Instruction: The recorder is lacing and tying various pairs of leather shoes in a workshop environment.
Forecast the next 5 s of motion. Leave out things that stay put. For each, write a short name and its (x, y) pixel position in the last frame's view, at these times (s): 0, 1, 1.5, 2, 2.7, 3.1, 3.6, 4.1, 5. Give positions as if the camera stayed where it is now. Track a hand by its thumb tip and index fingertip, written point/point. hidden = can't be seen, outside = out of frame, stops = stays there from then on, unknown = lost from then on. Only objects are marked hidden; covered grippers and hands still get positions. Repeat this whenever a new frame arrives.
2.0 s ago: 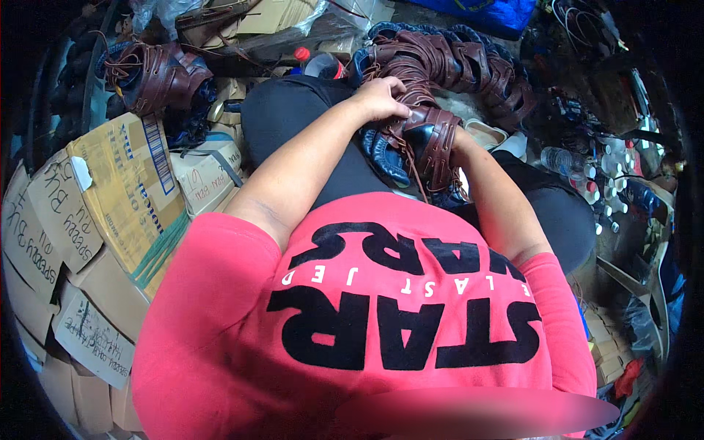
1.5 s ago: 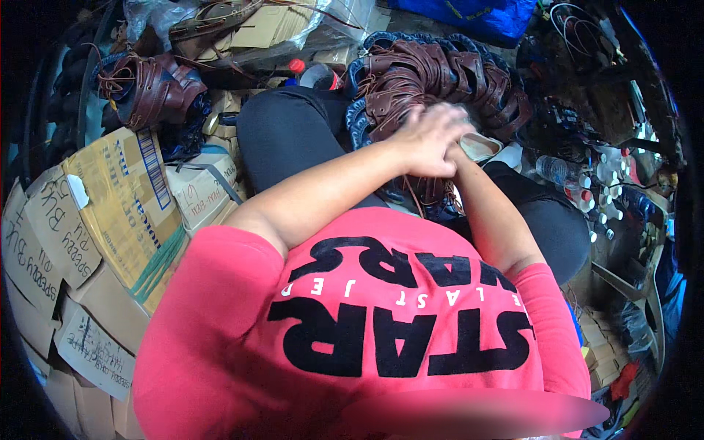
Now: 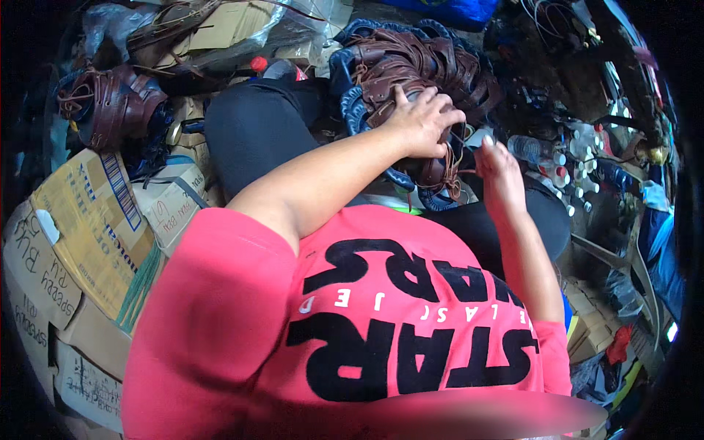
long stack of brown leather shoe uppers: (405, 75) (406, 56) stops
small bundle of brown leather shoe uppers: (112, 104) (96, 101) (217, 54) (349, 148) stops
brown and navy shoe upper: hidden hidden (110, 89) (110, 89) (135, 69) (88, 90) hidden hidden (361, 87)
left hand: (441, 148)/(459, 119) (133, 105)/(97, 103) (310, 150)/(252, 106) (247, 51)/(232, 43) (119, 73)/(120, 79) (67, 106)/(71, 100) unknown
right hand: (485, 138)/(482, 159) (425, 154)/(433, 149) (437, 156)/(444, 153) (438, 158)/(440, 152) (438, 160)/(441, 156) (436, 160)/(440, 153) (430, 155)/(439, 151) (431, 131)/(437, 114) (464, 68)/(446, 53)

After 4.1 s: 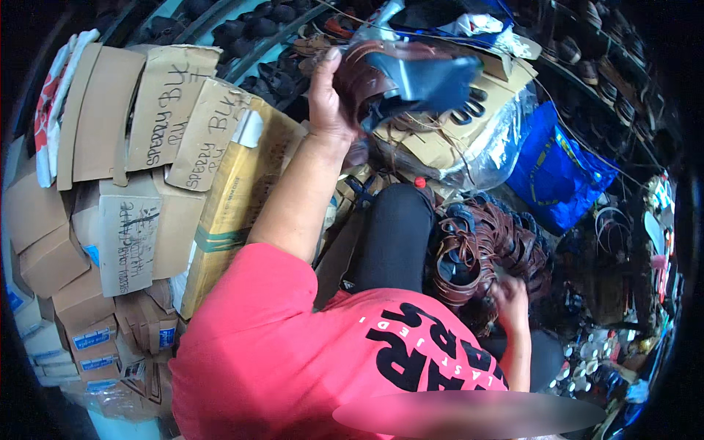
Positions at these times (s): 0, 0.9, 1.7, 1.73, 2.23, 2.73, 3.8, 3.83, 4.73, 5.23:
brown and navy shoe upper: (398, 82) (477, 243) (481, 278) (479, 278) (527, 275) (539, 264) (416, 226) (415, 228) (429, 241) (410, 228)
brown and navy shoe upper: (355, 152) (355, 152) (355, 152) (355, 152) (352, 151) (347, 100) (448, 210) (448, 212) (442, 221) (415, 214)
left hand: (330, 56)/(361, 50) (461, 214)/(474, 208) (491, 273)/(497, 272) (490, 275)/(494, 275) (359, 133)/(346, 131) (302, 45)/(326, 54) (404, 250)/(411, 222) (403, 250)/(405, 221) (437, 171)/(432, 181) (376, 174)/(366, 173)
right hand: (494, 291)/(503, 282) (534, 259)/(529, 246) (481, 286)/(508, 232) (478, 288)/(503, 233) (550, 280)/(550, 277) (572, 282)/(563, 268) (432, 244)/(429, 230) (432, 248)/(429, 234) (427, 280)/(428, 263) (403, 280)/(411, 260)

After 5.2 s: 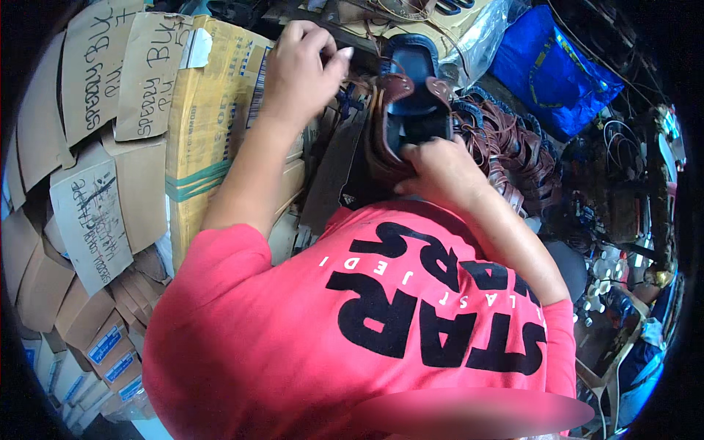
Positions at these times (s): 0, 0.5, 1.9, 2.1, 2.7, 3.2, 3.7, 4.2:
brown and navy shoe upper: (407, 126) (377, 113) (380, 137) (382, 135) (381, 156) (385, 144) (385, 143) (398, 139)
brown and navy shoe upper: (411, 108) (384, 103) (381, 129) (382, 126) (383, 150) (388, 135) (388, 132) (405, 126)
left hand: (358, 64)/(346, 65) (390, 177)/(379, 147) (355, 85)/(381, 102) (369, 75)/(380, 89) (420, 144)/(443, 104) (353, 124)/(348, 119) (388, 88)/(396, 82) (327, 61)/(309, 68)
right hand: (409, 185)/(415, 162) (422, 123)/(420, 118) (449, 87)/(448, 83) (453, 82)/(443, 81) (377, 124)/(364, 102) (394, 112)/(389, 105) (411, 98)/(404, 93) (517, 149)/(504, 177)

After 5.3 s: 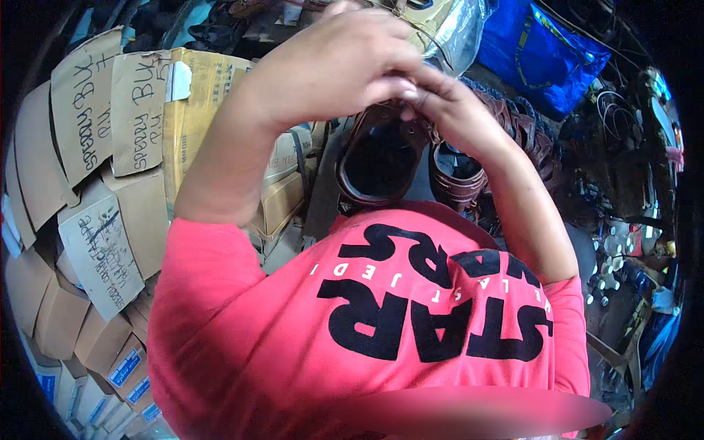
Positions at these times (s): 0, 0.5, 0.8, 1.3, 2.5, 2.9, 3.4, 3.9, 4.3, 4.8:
brown and navy shoe upper: (383, 143) (389, 142) (388, 142) (388, 156) (384, 141) (381, 139) (388, 137) (385, 137) (406, 144) (598, 183)
brown and navy shoe upper: (385, 135) (392, 133) (391, 133) (388, 151) (386, 132) (383, 130) (389, 128) (388, 128) (413, 136) (603, 175)
left hand: (395, 91)/(395, 72) (401, 92)/(407, 76) (402, 91)/(404, 80) (412, 110)/(411, 87) (407, 96)/(411, 92) (397, 77)/(401, 69) (386, 91)/(396, 83) (370, 96)/(376, 94) (392, 151)/(387, 110) (544, 127)/(542, 119)
right hand: (408, 92)/(393, 87) (433, 76)/(415, 84) (429, 88)/(419, 82) (432, 82)/(429, 85) (431, 103)/(431, 91) (414, 109)/(418, 92) (415, 99)/(418, 108) (426, 145)/(433, 152) (436, 207)/(442, 169) (595, 191)/(595, 173)

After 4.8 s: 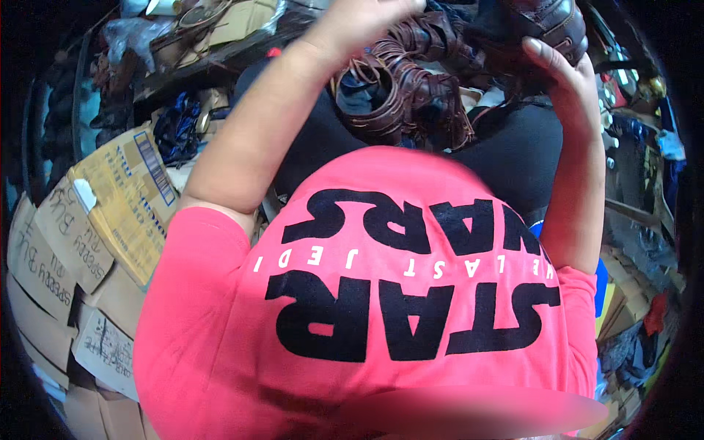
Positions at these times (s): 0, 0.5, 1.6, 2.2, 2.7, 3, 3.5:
long stack of brown leather shoe uppers: (409, 49) (400, 41) (414, 43) (405, 34) (423, 35) (440, 35) (439, 38)
brown and navy shoe upper: (533, 35) (551, 78) (558, 79) (539, 77) (635, 165) (526, 184) (466, 214)
brown and navy shoe upper: (533, 24) (556, 70) (562, 76) (543, 66) (639, 162) (529, 178) (468, 210)
left hand: (424, 5)/outside (462, 102)/(464, 98) (430, 114)/(431, 117) (446, 75)/(451, 73) (430, 68)/(442, 71) (443, 65)/(451, 65) (448, 66)/(451, 62)
right hand: (533, 46)/(524, 26) (565, 55)/(556, 51) (572, 48)/(572, 28) (544, 61)/(536, 51) (668, 147)/(662, 125) (526, 161)/(524, 164) (454, 211)/(455, 218)

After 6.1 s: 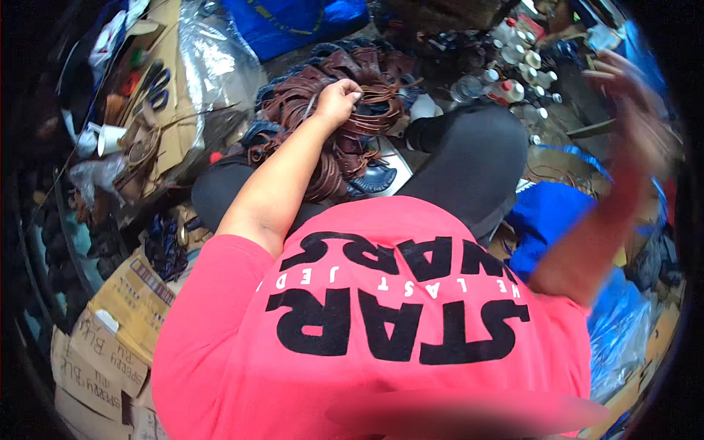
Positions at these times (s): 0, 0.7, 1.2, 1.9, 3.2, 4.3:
long stack of brown leather shoe uppers: (313, 88) (305, 96) (309, 91) (307, 90) (346, 105) (351, 110)
left hand: (359, 95)/(360, 94) (352, 93)/(350, 89) (353, 79)/(351, 73) (363, 92)/(364, 76) (360, 80)/(367, 68) (360, 72)/(358, 61)
right hand: (617, 71)/(596, 48) (344, 108)/(347, 108) (356, 73)/(354, 74) (368, 73)/(364, 77) (362, 75)/(359, 82) (356, 80)/(356, 79)

